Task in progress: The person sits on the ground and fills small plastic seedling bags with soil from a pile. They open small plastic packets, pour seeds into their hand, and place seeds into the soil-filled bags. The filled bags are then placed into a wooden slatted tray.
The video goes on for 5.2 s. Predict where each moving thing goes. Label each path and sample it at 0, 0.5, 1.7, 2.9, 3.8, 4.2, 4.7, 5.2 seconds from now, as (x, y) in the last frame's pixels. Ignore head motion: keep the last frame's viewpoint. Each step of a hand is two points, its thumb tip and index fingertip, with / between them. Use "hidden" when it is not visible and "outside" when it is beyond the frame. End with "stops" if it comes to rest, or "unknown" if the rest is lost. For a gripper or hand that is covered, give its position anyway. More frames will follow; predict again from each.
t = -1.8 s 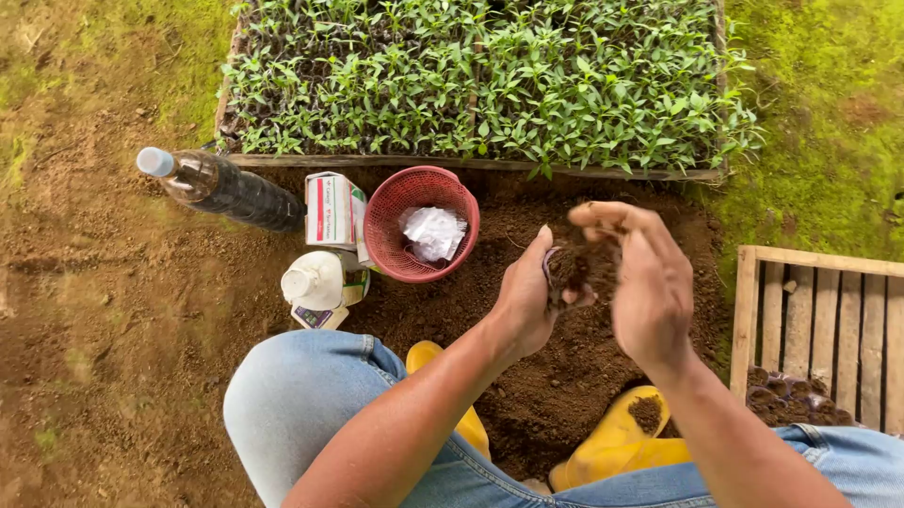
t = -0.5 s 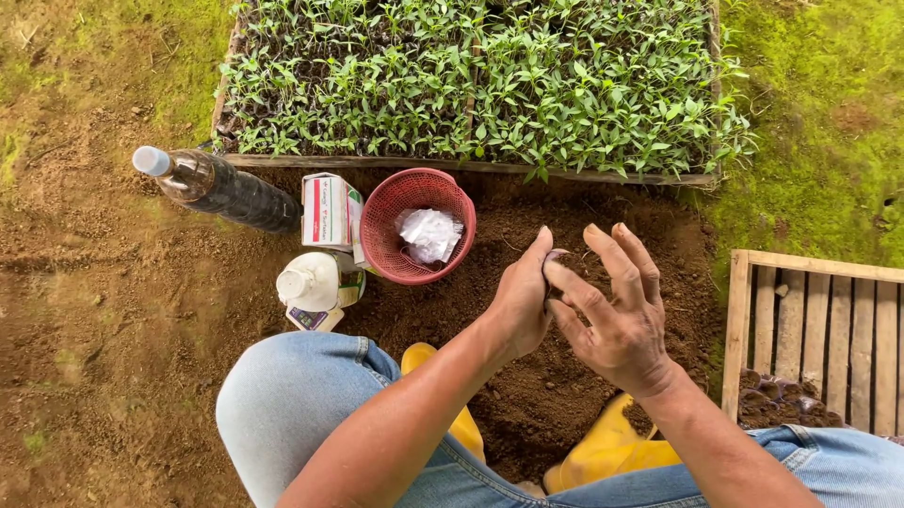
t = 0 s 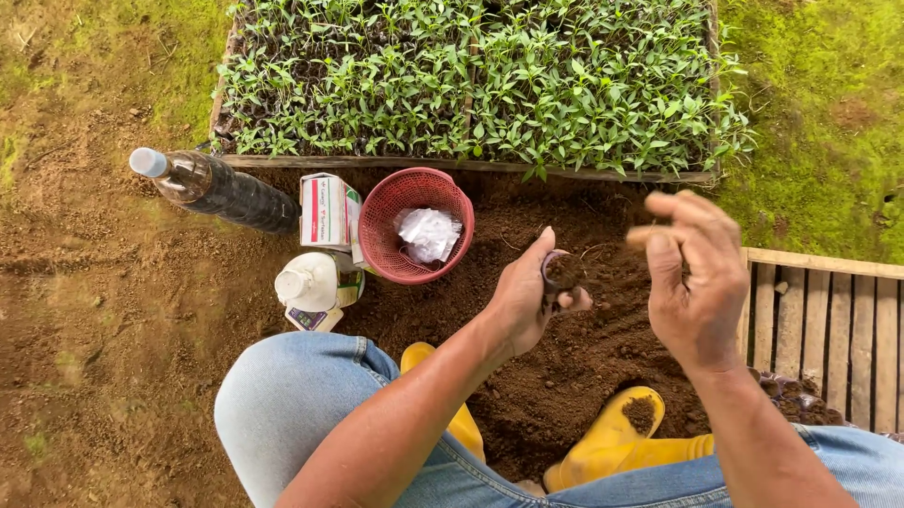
small soil-filled plastic seedling bag: (562, 272) (550, 262) (564, 284) (573, 266) (552, 257) (560, 263) (553, 259) (561, 259)
left hand: (551, 229)/(571, 261) (538, 217)/(562, 254) (545, 221)/(589, 290) (580, 248)/(584, 244) (578, 271)/(559, 241) (578, 284)/(572, 252) stops
right hand: (655, 233)/(638, 238) (567, 297)/(579, 231) (551, 308)/(553, 257) (563, 291)/(588, 231) (588, 286)/(592, 228) (606, 276)/(590, 233) (606, 280)/(557, 249) (625, 273)/(587, 254)

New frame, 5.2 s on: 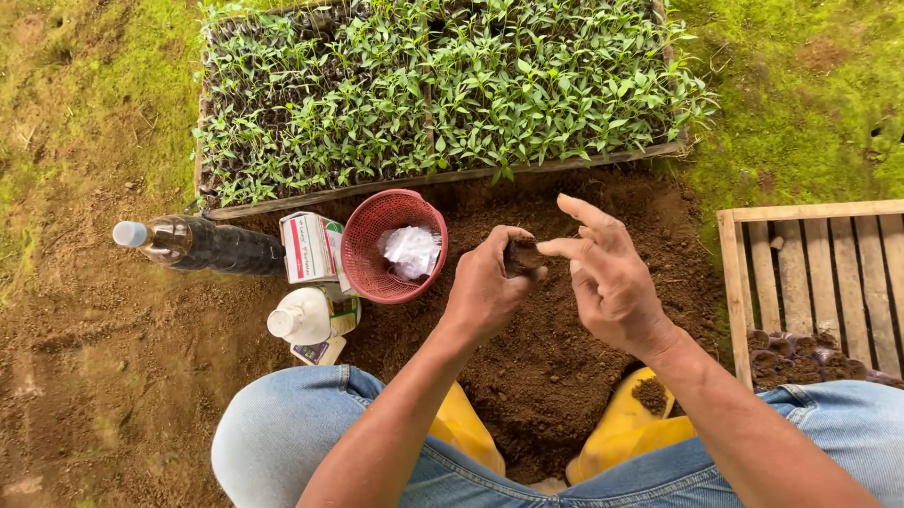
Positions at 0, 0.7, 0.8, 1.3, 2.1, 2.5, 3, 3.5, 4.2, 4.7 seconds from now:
small soil-filled plastic seedling bag: (521, 258) (543, 275) (540, 276) (542, 274) (526, 260) (532, 265) (529, 262) (519, 266) (527, 275) (538, 285)
left hand: (540, 276)/(530, 245) (553, 289)/(551, 261) (548, 290)/(549, 259) (553, 288)/(550, 260) (548, 272)/(539, 243) (552, 280)/(541, 246) (562, 277)/(543, 242) (540, 268)/(535, 242) (541, 297)/(534, 228) (550, 314)/(546, 238)
right hand: (582, 261)/(538, 251) (645, 235)/(592, 214) (657, 223)/(593, 210) (659, 224)/(592, 210) (580, 268)/(534, 259) (587, 262)/(533, 236) (580, 283)/(531, 230) (584, 276)/(513, 249) (558, 297)/(520, 247) (550, 302)/(551, 276)

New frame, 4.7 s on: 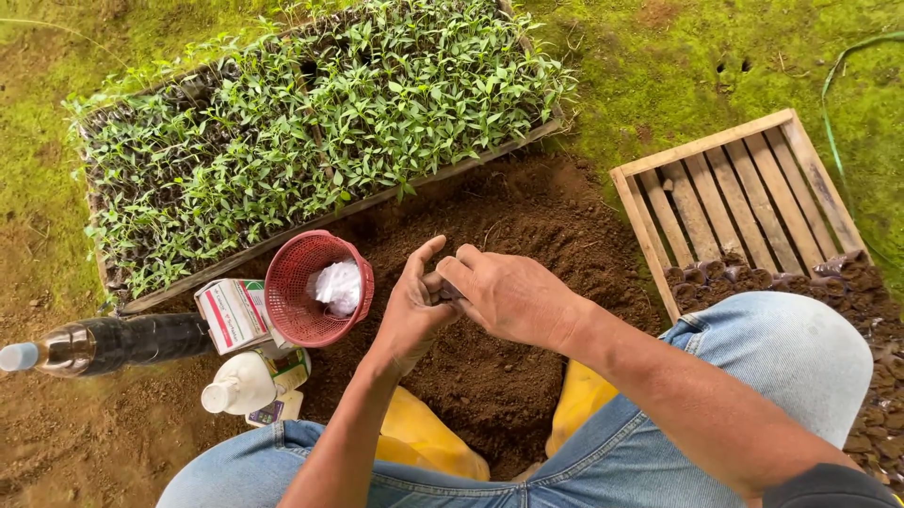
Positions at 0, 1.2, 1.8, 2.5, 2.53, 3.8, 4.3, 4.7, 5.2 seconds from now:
small soil-filled plastic seedling bag: (444, 288) (842, 268) (800, 274) (802, 281) (801, 280) hidden hidden hidden hidden
left hand: (462, 311)/(443, 241) (442, 305)/(421, 286) (447, 302)/(425, 286) stops
right hand: (457, 301)/(451, 276) (846, 280)/(840, 262) (800, 282)/(809, 277) (804, 280)/(812, 282) (804, 281)/(816, 286) (830, 280)/(854, 271) (840, 299)/(817, 268) (837, 305)/(818, 284) (823, 313)/(789, 283)

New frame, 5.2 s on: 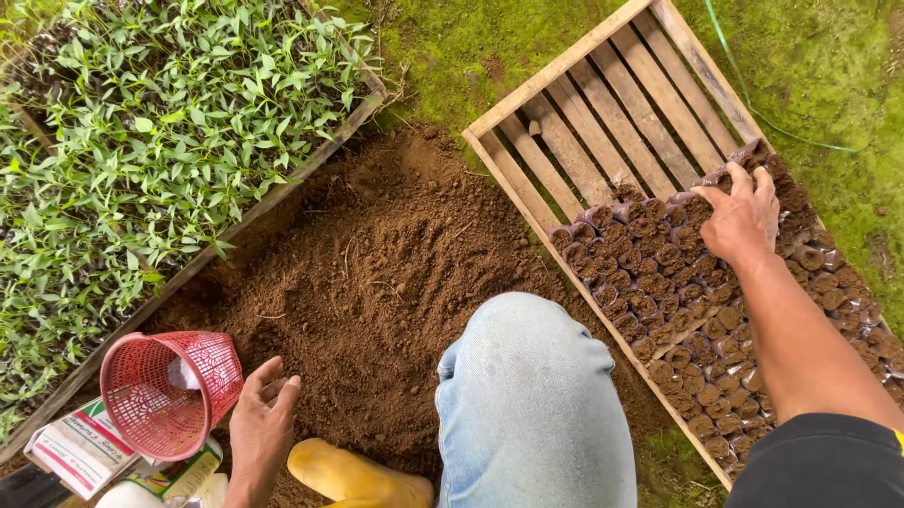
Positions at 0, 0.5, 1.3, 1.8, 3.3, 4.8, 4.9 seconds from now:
small clear plastic seedling bag: hidden hidden hidden hidden (124, 373) (236, 410) (238, 402)
left hand: (296, 376)/(278, 357) (294, 377)/(276, 356) (145, 417)/(127, 483) (181, 389)/(192, 394) (117, 388)/(132, 381) (201, 391)/(238, 405) (203, 384)/(245, 405)
right hand: (728, 223)/(691, 196) (731, 207)/(720, 172) (495, 121)/(501, 123) (304, 362)/(312, 325) (321, 341)/(337, 299) (205, 383)/(235, 412) (211, 375)/(248, 411)

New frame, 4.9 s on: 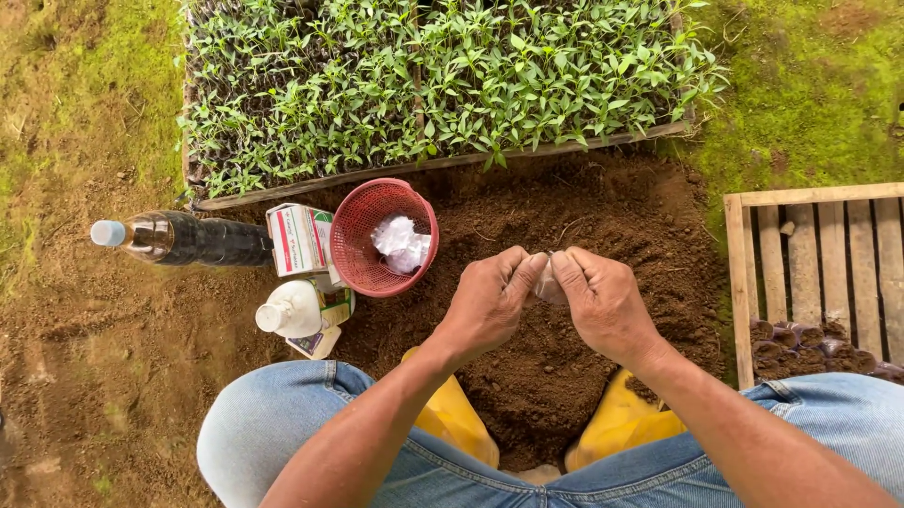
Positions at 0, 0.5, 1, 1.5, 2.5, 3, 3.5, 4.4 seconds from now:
small clear plastic seedling bag: (548, 282) (546, 276) (548, 267) (533, 251) (540, 249) (534, 257) (532, 256) (544, 252)
left hand: (540, 253)/(540, 288) (546, 254)/(547, 270) (524, 239)/(535, 272) (527, 247)/(529, 255) (540, 253)/(537, 248) (529, 243)/(532, 245) (521, 240)/(528, 245) (514, 229)/(539, 233)
right hand: (551, 250)/(544, 294) (547, 247)/(541, 291) (567, 243)/(546, 278) (559, 254)/(549, 247) (560, 250)/(546, 250) (558, 252)/(546, 255) (552, 256)/(546, 263) (564, 255)/(551, 264)

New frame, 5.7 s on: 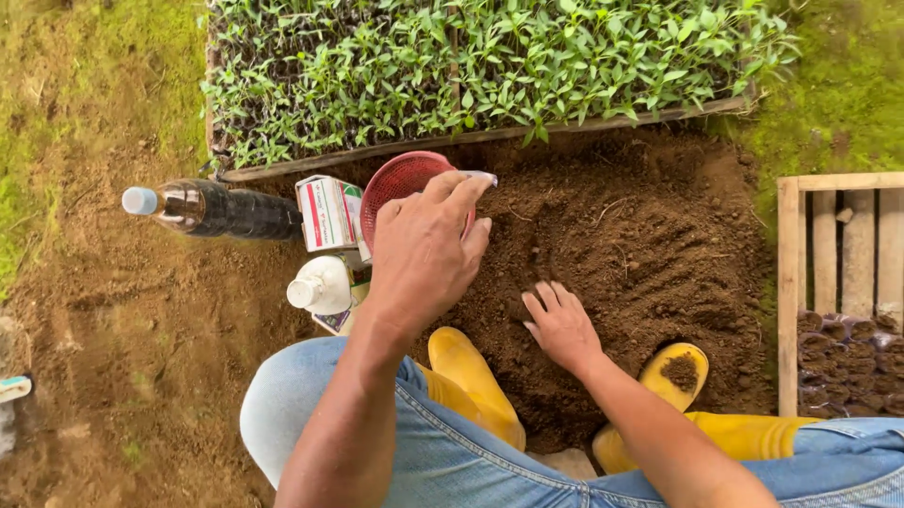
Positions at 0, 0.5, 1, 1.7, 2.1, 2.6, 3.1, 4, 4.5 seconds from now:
small clear plastic seedling bag: (480, 179) (549, 219) (594, 265) (604, 262) (571, 226) (577, 250) (608, 272) (593, 259) (568, 230)
left hand: (488, 221)/(490, 181) (544, 249)/(554, 224) (598, 302)/(590, 279) (600, 287)/(597, 276) (576, 270)/(575, 232) (562, 280)/(572, 264) (584, 295)/(599, 284) (578, 284)/(586, 270) (575, 250)/(578, 226)
right hand: (528, 324)/(527, 294) (606, 240)/(592, 255) (669, 179)/(652, 232) (648, 190)/(615, 233) (539, 331)/(546, 301) (560, 315)/(565, 320) (699, 201)/(675, 242) (634, 270)/(582, 220) (565, 392)/(548, 343)

